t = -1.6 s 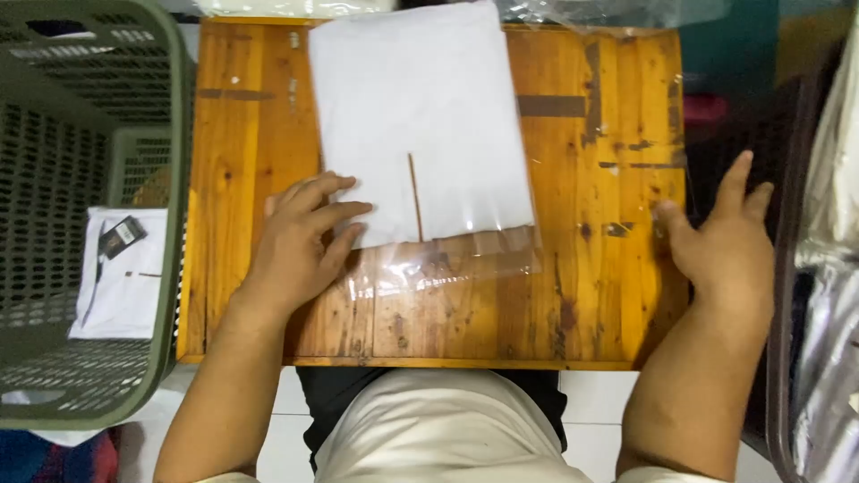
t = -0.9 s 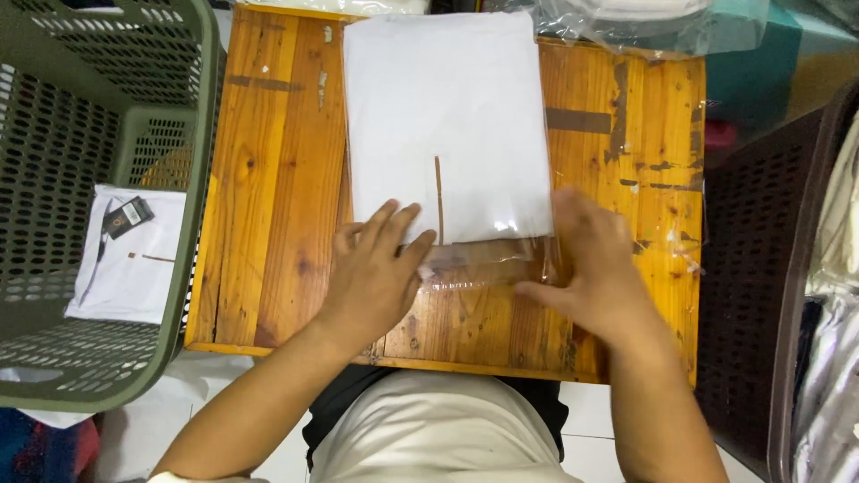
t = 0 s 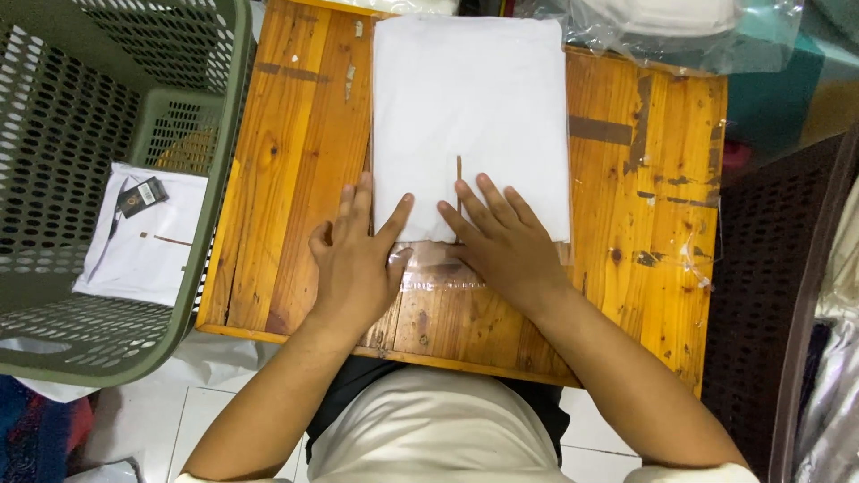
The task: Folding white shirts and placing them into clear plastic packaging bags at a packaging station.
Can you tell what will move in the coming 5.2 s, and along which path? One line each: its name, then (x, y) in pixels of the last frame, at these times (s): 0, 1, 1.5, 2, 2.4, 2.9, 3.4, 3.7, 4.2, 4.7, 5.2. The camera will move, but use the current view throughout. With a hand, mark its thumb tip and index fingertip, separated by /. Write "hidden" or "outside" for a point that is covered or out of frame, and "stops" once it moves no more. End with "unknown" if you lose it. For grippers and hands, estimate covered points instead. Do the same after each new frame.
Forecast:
folded white shirt in clear bag: (470, 131) (467, 133) (468, 134) (468, 134) (466, 135) (462, 148) (453, 148) (451, 149) (452, 158) (454, 162) (458, 163)
left hand: (404, 253)/(410, 201) (430, 294)/(438, 264) (364, 265)/(373, 269) (365, 263)/(372, 266) (360, 265)/(372, 267) (345, 263)/(354, 268) (364, 274)/(356, 259) (355, 270)/(355, 273) (353, 275)/(354, 276) (352, 272)/(357, 277) (357, 253)/(362, 259)
right hand: (456, 252)/(443, 206) (497, 290)/(493, 251) (571, 257)/(557, 255) (568, 260)/(562, 261) (563, 261)/(558, 263) (578, 267)/(579, 267) (554, 290)/(567, 259) (542, 285)/(542, 285) (544, 291)/(527, 282) (552, 280)/(536, 281) (556, 268)/(546, 274)

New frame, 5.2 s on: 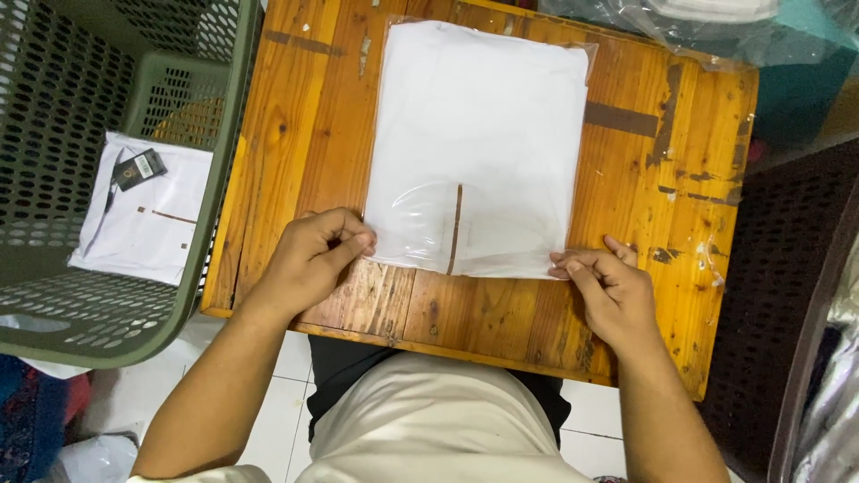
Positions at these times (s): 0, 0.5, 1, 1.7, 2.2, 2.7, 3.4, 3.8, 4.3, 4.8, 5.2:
folded white shirt in clear bag: (478, 150) (479, 152) (478, 150) (475, 150) (479, 152) (478, 154) (478, 154) (478, 154) (522, 129) (484, 144) (480, 172)
left hand: (369, 240)/(374, 247) (362, 240)/(371, 251) (364, 224)/(371, 243) (363, 230)/(368, 234) (366, 230)/(366, 229) (345, 224)/(337, 201) (440, 279)/(413, 200) (472, 285)/(438, 187) (453, 218)/(471, 154) (401, 227)/(423, 189) (459, 337)/(456, 350)
right hand: (571, 262)/(560, 269) (571, 265)/(564, 275) (579, 249)/(565, 269) (568, 246)/(562, 263) (561, 249)/(561, 270) (575, 255)/(594, 244) (489, 294)/(540, 229) (501, 275)/(551, 223) (675, 260)/(783, 213) (635, 163)/(633, 134) (569, 132)/(605, 108)

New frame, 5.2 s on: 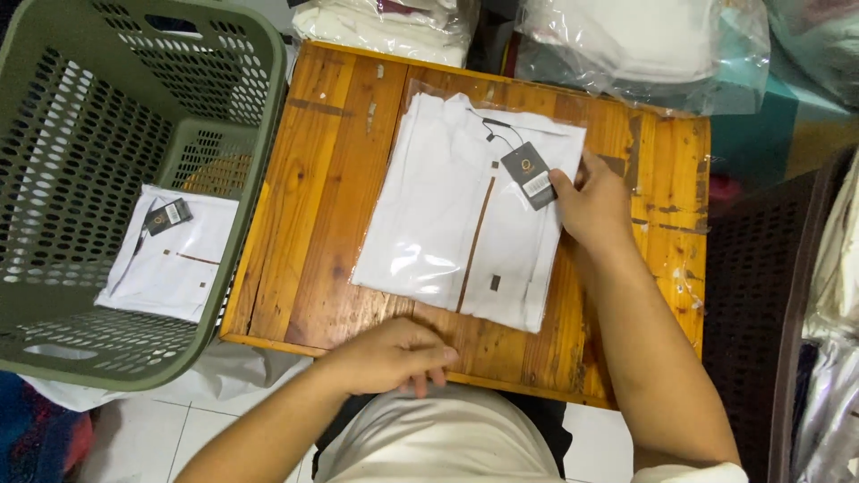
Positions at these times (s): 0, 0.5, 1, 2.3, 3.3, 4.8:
folded white shirt in clear bag: (472, 209) (475, 210) (474, 208) (476, 209) (482, 214) (414, 213)
left hand: (454, 353)/(452, 369) (475, 163)/(480, 129) (476, 166)/(480, 132) (479, 134)/(455, 106) (489, 158)/(468, 118) (346, 219)/(350, 212)
right hand: (547, 172)/(577, 152) (486, 160)/(520, 133) (486, 163)/(511, 137) (493, 145)/(503, 122) (498, 158)/(517, 114) (508, 199)/(518, 186)

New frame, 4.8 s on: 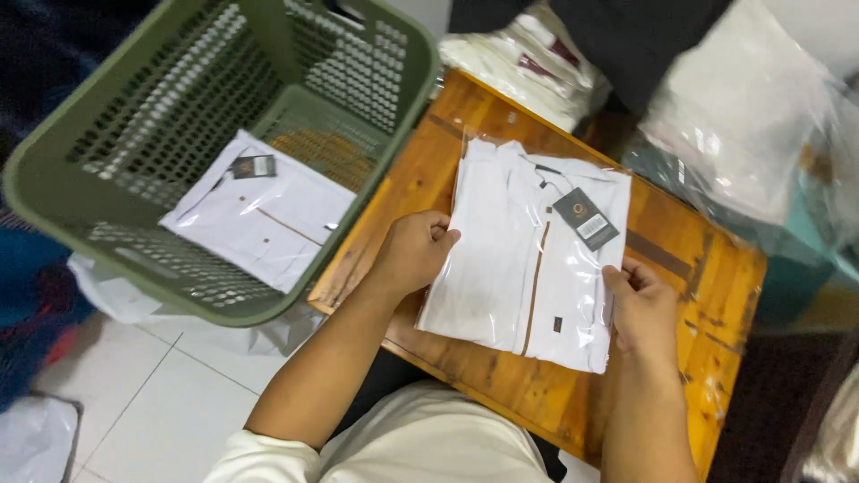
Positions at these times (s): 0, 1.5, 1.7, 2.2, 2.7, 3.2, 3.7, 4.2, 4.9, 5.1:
folded white shirt in clear bag: (530, 255) (257, 216) (254, 211) (258, 188) stops
folded white shirt with brown stripe: hidden hidden hidden hidden hidden outside outside outside outside (700, 273)
clear plastic bag: hidden hidden hidden hidden hidden outside outside outside outside (700, 273)
left hand: (456, 237)/(454, 230) (247, 236)/(253, 239) (243, 237)/(244, 238) (265, 215)/(263, 215) (478, 151)/(499, 125) (763, 397)/(797, 387) (851, 476)/outside outside (790, 324)/(796, 318) (642, 292)/(645, 285)
right hand: (600, 268)/(608, 259) (284, 168)/(297, 162) (281, 174)/(296, 170) (283, 145)/(304, 146) (479, 159)/(476, 144) (828, 434)/outside outside outside (754, 417)/(779, 382) (633, 347)/(647, 324)

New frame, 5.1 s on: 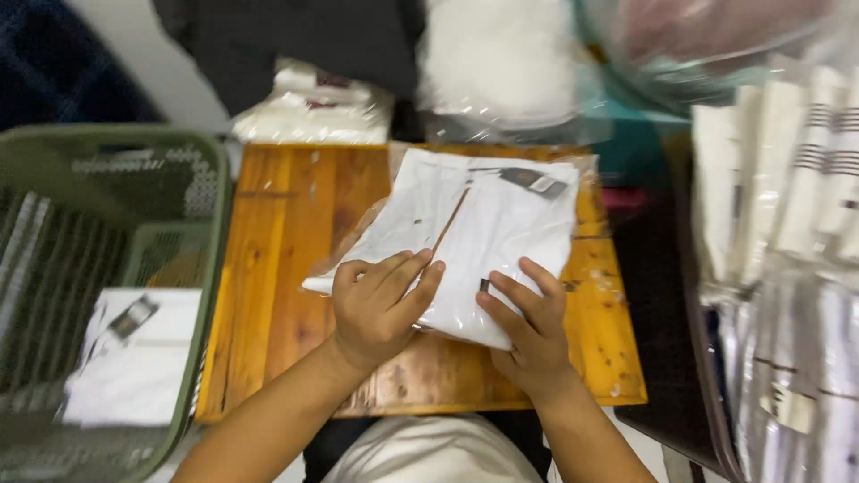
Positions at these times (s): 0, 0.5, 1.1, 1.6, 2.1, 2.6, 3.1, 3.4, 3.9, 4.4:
folded white shirt with brown stripe: (463, 241) (417, 248) (425, 248) (431, 199) (393, 206) (393, 206) (428, 213) stops
clear plastic bag: (463, 241) (414, 248) (422, 248) (431, 199) (390, 209) (390, 211) (429, 216) (426, 216) stops
left hand: (437, 281)/(444, 269) (437, 353)/(422, 308) (446, 349)/(424, 283) (470, 285)/(455, 236) (338, 228)/(377, 209) (262, 261)/(268, 248) (389, 310)/(341, 270) (365, 307)/(351, 286) (369, 297)/(360, 302) (328, 297)/(326, 296)
right hand: (481, 321)/(478, 296) (481, 348)/(461, 313) (496, 246)/(510, 240) (490, 213)/(478, 205) (425, 298)/(380, 266) (439, 313)/(429, 294) (519, 289)/(509, 281) (514, 288)/(508, 279) (380, 284)/(373, 252) (381, 288)/(383, 251)

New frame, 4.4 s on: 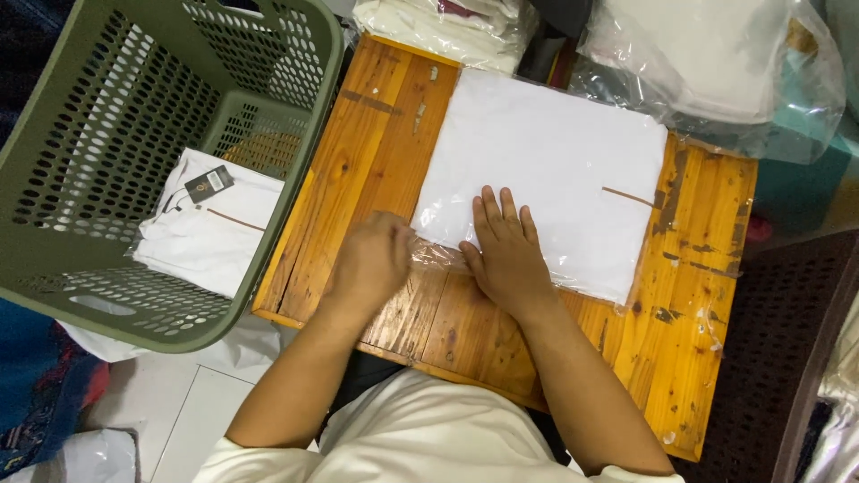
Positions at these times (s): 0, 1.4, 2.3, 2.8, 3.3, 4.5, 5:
folded white shirt with brown stripe: (541, 185) (545, 186) (538, 194) (535, 195) (536, 189) (501, 188) (490, 216)
clear plastic bag: (538, 189) (542, 189) (535, 195) (532, 195) (536, 189) (579, 207) (641, 217)
left hand: (406, 234)/(403, 232) (458, 161)/(455, 152) (435, 182)/(450, 172) (430, 184)/(425, 187) (456, 171)/(450, 137) (425, 178)/(415, 146) (405, 190)/(393, 164)
right hand: (462, 243)/(475, 203) (469, 177)/(488, 150) (497, 197)/(506, 161) (631, 204)/(661, 197) (639, 208)/(648, 205) (710, 217)/(702, 222) unknown

